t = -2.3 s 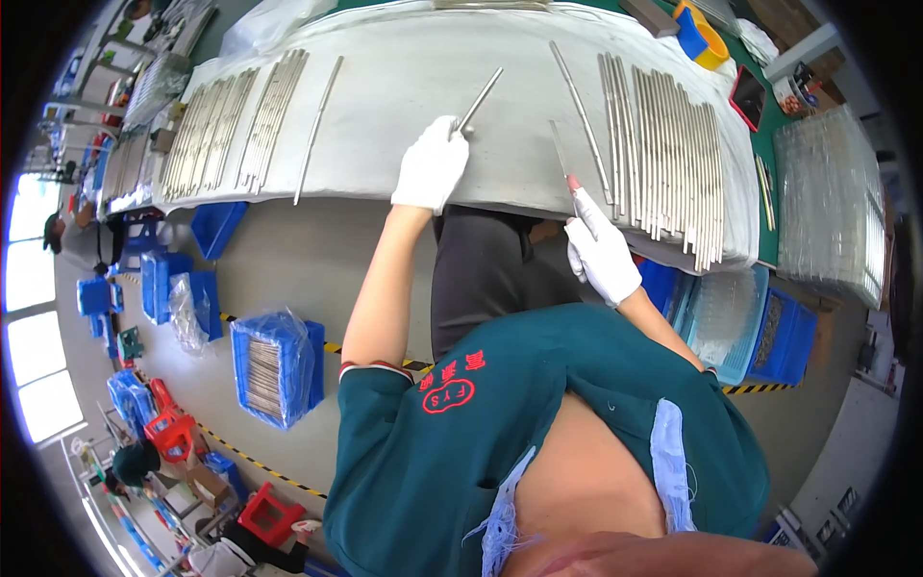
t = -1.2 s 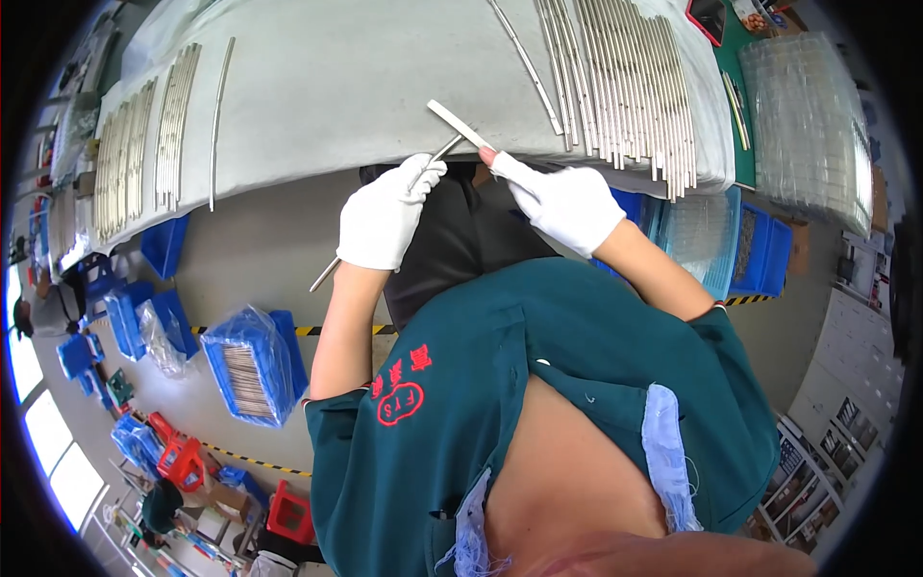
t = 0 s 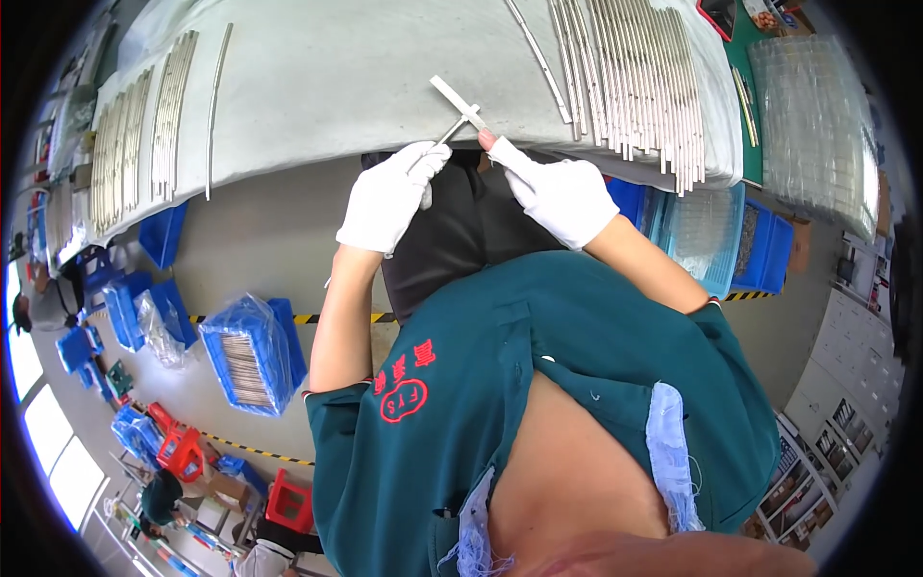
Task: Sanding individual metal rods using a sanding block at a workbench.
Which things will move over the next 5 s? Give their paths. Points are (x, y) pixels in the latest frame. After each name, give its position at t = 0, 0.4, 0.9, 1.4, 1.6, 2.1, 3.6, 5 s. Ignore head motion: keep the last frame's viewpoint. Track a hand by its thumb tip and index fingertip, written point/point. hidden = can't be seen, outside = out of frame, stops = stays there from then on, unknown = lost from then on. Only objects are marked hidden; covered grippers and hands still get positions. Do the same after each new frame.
flat sanding stick: (473, 118) (476, 119) (496, 136) (499, 111) (477, 117) (466, 96) (474, 147) (491, 103)
thin metal rod: (402, 182) (398, 186) (401, 187) (451, 191) (452, 186) (452, 185) (437, 41) hidden
thin metal rod: (212, 107) (212, 107) (212, 107) (212, 107) (212, 107) (212, 107) (212, 107) (288, 79)
left hand: (436, 162)/(441, 158) (436, 162)/(442, 158) (438, 168)/(446, 157) (472, 154)/(480, 154) (465, 149)/(478, 157) (464, 149)/(477, 156) (454, 86)/(485, 63) (290, 65)/(287, 64)
right hand: (516, 177)/(484, 136) (517, 179)/(484, 144) (536, 187)/(508, 150) (530, 179)/(527, 169) (516, 181)/(491, 140) (506, 160)/(476, 112) (501, 197)/(480, 148) (510, 166)/(502, 120)

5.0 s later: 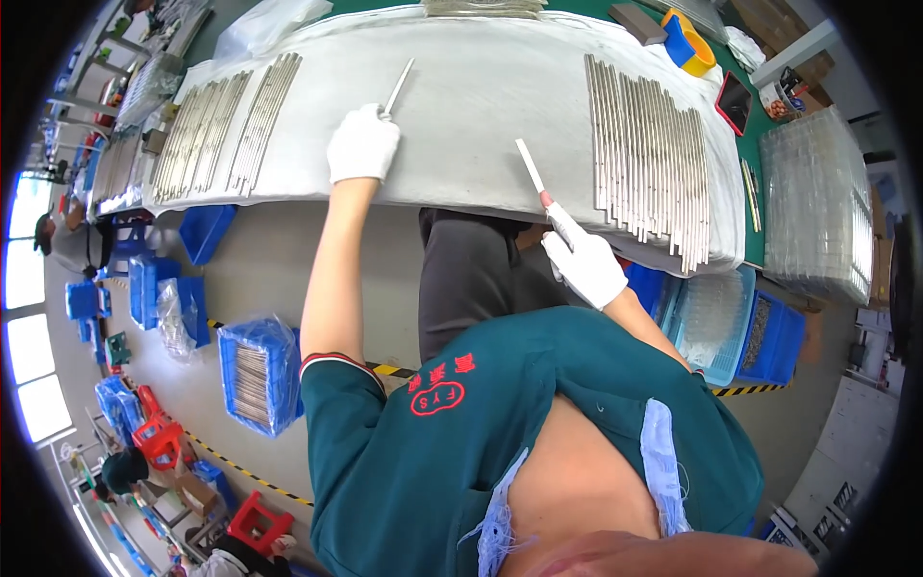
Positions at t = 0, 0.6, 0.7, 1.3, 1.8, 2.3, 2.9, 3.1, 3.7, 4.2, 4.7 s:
flat sanding stick: (538, 183) (557, 196) (548, 205) (536, 193) (547, 189) (559, 183) (542, 220) (536, 206) (540, 179) (547, 196) (525, 184)
thin metal rod: (379, 125) (453, 240) (454, 239) (450, 239) (452, 237) (454, 237) (456, 238) (454, 237) (459, 237) (490, 254) (501, 252)
left hand: (378, 114)/(374, 112) (480, 227)/(480, 222) (482, 229)/(485, 220) (480, 230)/(481, 213) (469, 232)/(472, 213) (468, 232)/(469, 213) (478, 236)/(489, 224) (475, 236)/(488, 224) (481, 238)/(493, 230) (503, 226)/(516, 226) (510, 223)/(522, 223)
right hand: (546, 239)/(545, 200) (570, 254)/(563, 210) (566, 258)/(556, 216) (561, 244)/(540, 209) (567, 245)/(551, 206) (572, 244)/(560, 217) (561, 261)/(540, 228) (557, 253)/(536, 217) (559, 240)/(548, 212) (562, 249)/(552, 203) (548, 240)/(532, 193)

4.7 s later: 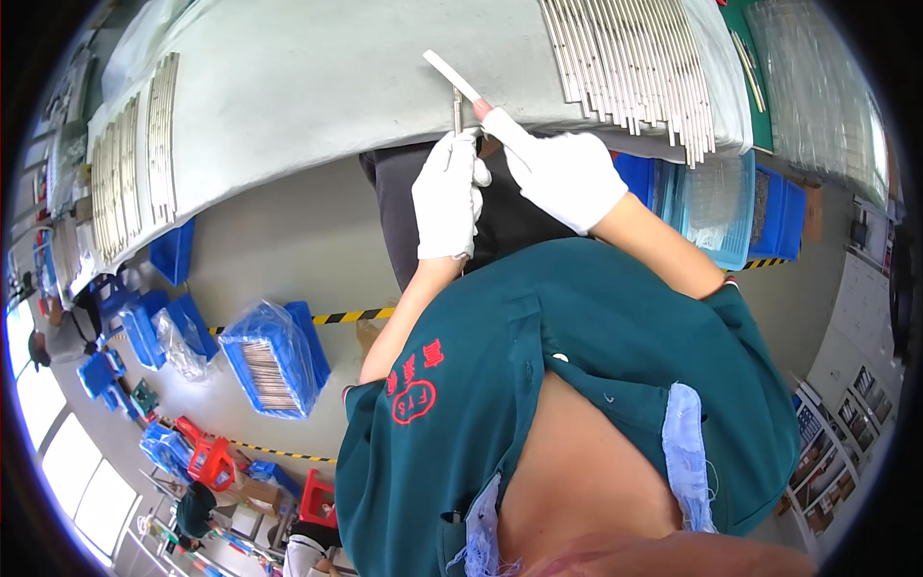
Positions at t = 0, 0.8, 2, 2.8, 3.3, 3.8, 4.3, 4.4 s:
flat sanding stick: (470, 92) (480, 85) (483, 93) (459, 113) (468, 75) (483, 8) (490, 77) (508, 54)
thin metal rod: (460, 185) (461, 184) (439, 154) (551, 19) (532, 10) stops
thin metal rod: hidden hidden hidden hidden (181, 133) (214, 104) (369, 140) (387, 158)
left hand: (464, 143)/(480, 138) (468, 142)/(482, 135) (468, 133)/(461, 115) (544, 67)/(567, 45) (205, 112)/(185, 122) (219, 73)/(218, 81) (388, 101)/(395, 91) (406, 123)/(418, 124)
right hand: (516, 152)/(481, 102) (521, 142)/(485, 95) (513, 156)/(492, 100) (495, 165)/(490, 141) (504, 138)/(480, 91) (506, 77)/(492, 28) (523, 134)/(502, 92) (532, 111)/(512, 69)

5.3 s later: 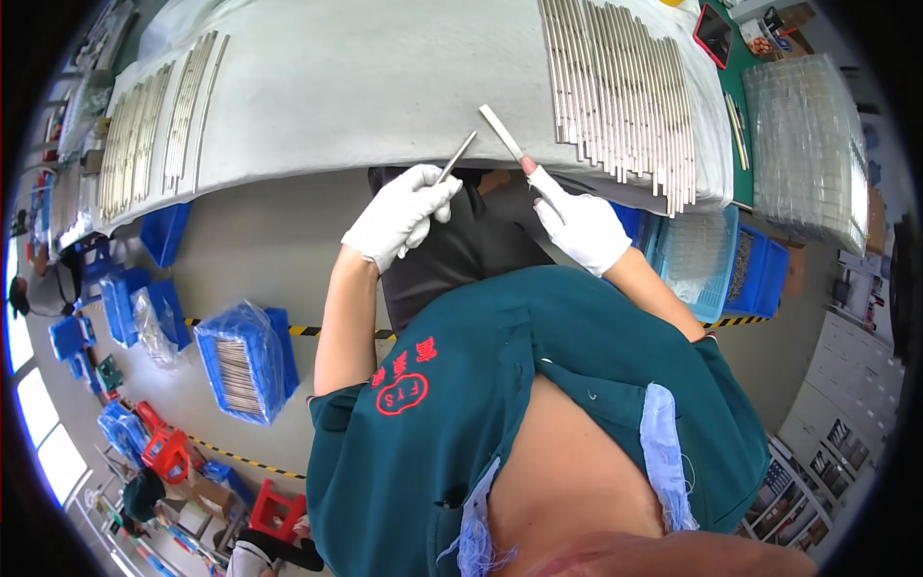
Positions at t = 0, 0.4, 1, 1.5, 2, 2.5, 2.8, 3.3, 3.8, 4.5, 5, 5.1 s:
flat sanding stick: (515, 149) (518, 153) (512, 174) (492, 150) (500, 160) (516, 152) (476, 147) (501, 165) (477, 138) (487, 130) (486, 134) (479, 144)
thin metal rod: (411, 213) (408, 200) (416, 202) (412, 206) (412, 205) (417, 201) (415, 200) (418, 200) (414, 197) (417, 198) (456, 208) (456, 209)
left hand: (453, 177)/(452, 196) (440, 169)/(448, 181) (449, 181)/(455, 180) (441, 194)/(454, 169) (430, 193)/(456, 167) (449, 174)/(461, 184) (453, 174)/(459, 179) (451, 167)/(465, 177) (455, 166)/(468, 175) (456, 165)/(470, 173) (473, 166)/(485, 173) (468, 164)/(482, 171)
right hand: (539, 209)/(523, 160) (547, 209)/(530, 164) (552, 222)/(527, 185) (533, 196)/(504, 162) (539, 207)/(509, 174) (546, 209)/(526, 167) (519, 194)/(489, 162) (542, 213)/(512, 179) (514, 188)/(487, 157) (529, 188)/(501, 153) (515, 204)/(497, 170) (512, 206)/(490, 159)

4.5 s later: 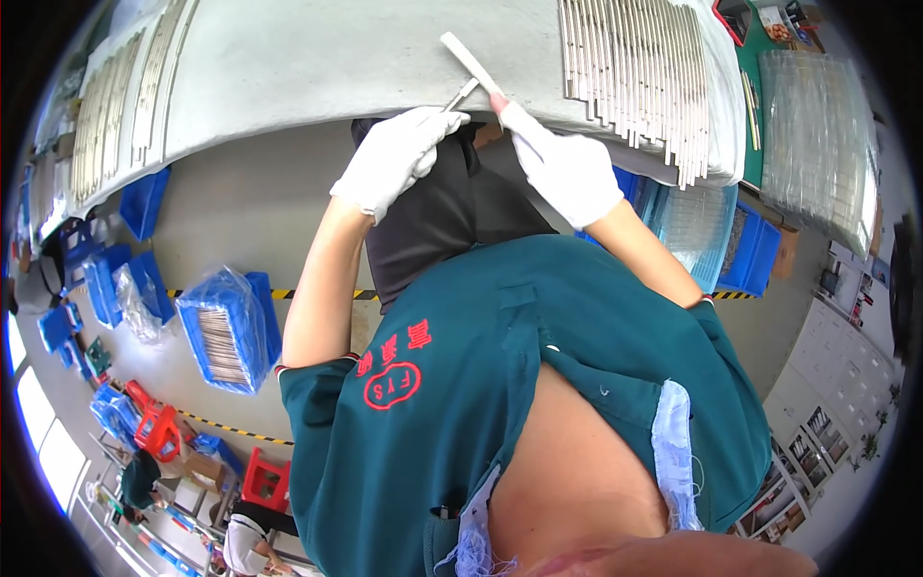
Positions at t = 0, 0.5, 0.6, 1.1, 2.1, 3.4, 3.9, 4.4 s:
flat sanding stick: (486, 81) (485, 85) (477, 95) (467, 68) (488, 81) (489, 85) (470, 78) (439, 5)
thin metal rod: (405, 153) (450, 164) (450, 165) (450, 164) (433, 143) (569, 8) stops
thin metal rod: (173, 75) (173, 75) (173, 75) (173, 75) (173, 75) (177, 71) (237, 42) (354, 56)
left hand: (450, 116)/(466, 127) (470, 118)/(482, 127) (464, 117)/(479, 125) (463, 114)/(478, 125) (485, 122)/(492, 91) (203, 60)/(168, 71) (248, 17)/(241, 22) (359, 24)/(372, 17)
right hand: (530, 145)/(501, 107) (514, 162)/(496, 124) (511, 164)/(490, 112) (495, 146)/(476, 88) (506, 156)/(494, 111) (511, 149)/(497, 110) (493, 141)/(480, 100) (462, 82)/(450, 31)

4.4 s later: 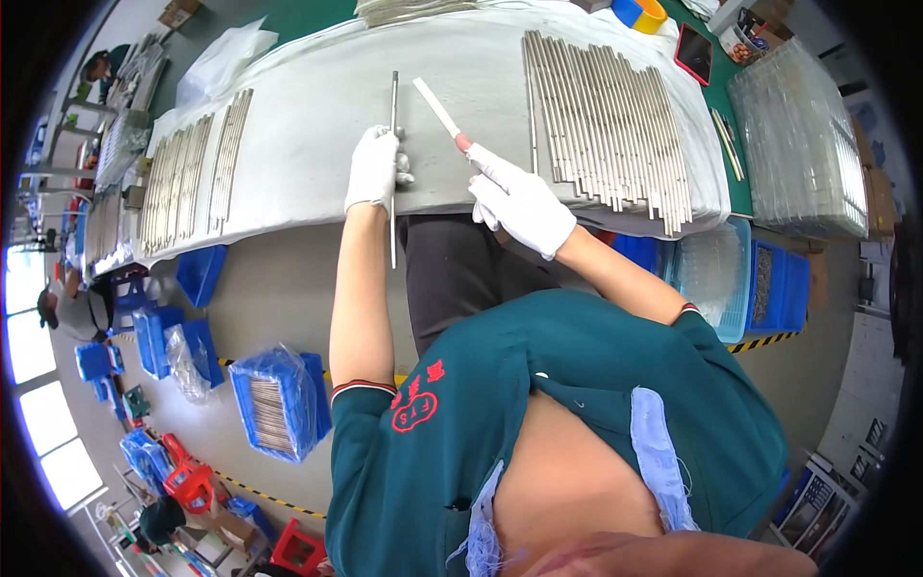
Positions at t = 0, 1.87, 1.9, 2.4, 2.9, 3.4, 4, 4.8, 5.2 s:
flat sanding stick: (448, 123) (510, 191) (509, 183) (502, 199) (517, 205) (503, 195) (515, 207) (495, 170) (499, 180)
thin metal rod: (392, 167) (431, 248) (431, 245) (427, 243) (430, 250) (432, 245) (436, 248) (476, 255) (478, 258)
left hand: (393, 138)/(402, 131) (452, 240)/(459, 217) (451, 240)/(460, 216) (448, 239)/(456, 215) (457, 237)/(459, 217) (456, 235)/(459, 213) (462, 238)/(462, 219) (490, 232)/(485, 212) (492, 233)/(488, 216)
right hand: (473, 183)/(460, 143) (549, 240)/(530, 214) (547, 233)/(530, 209) (545, 245)/(511, 215) (554, 253)/(530, 222) (535, 240)/(513, 209) (549, 252)/(521, 219) (527, 227)/(504, 184) (533, 236)/(507, 190)

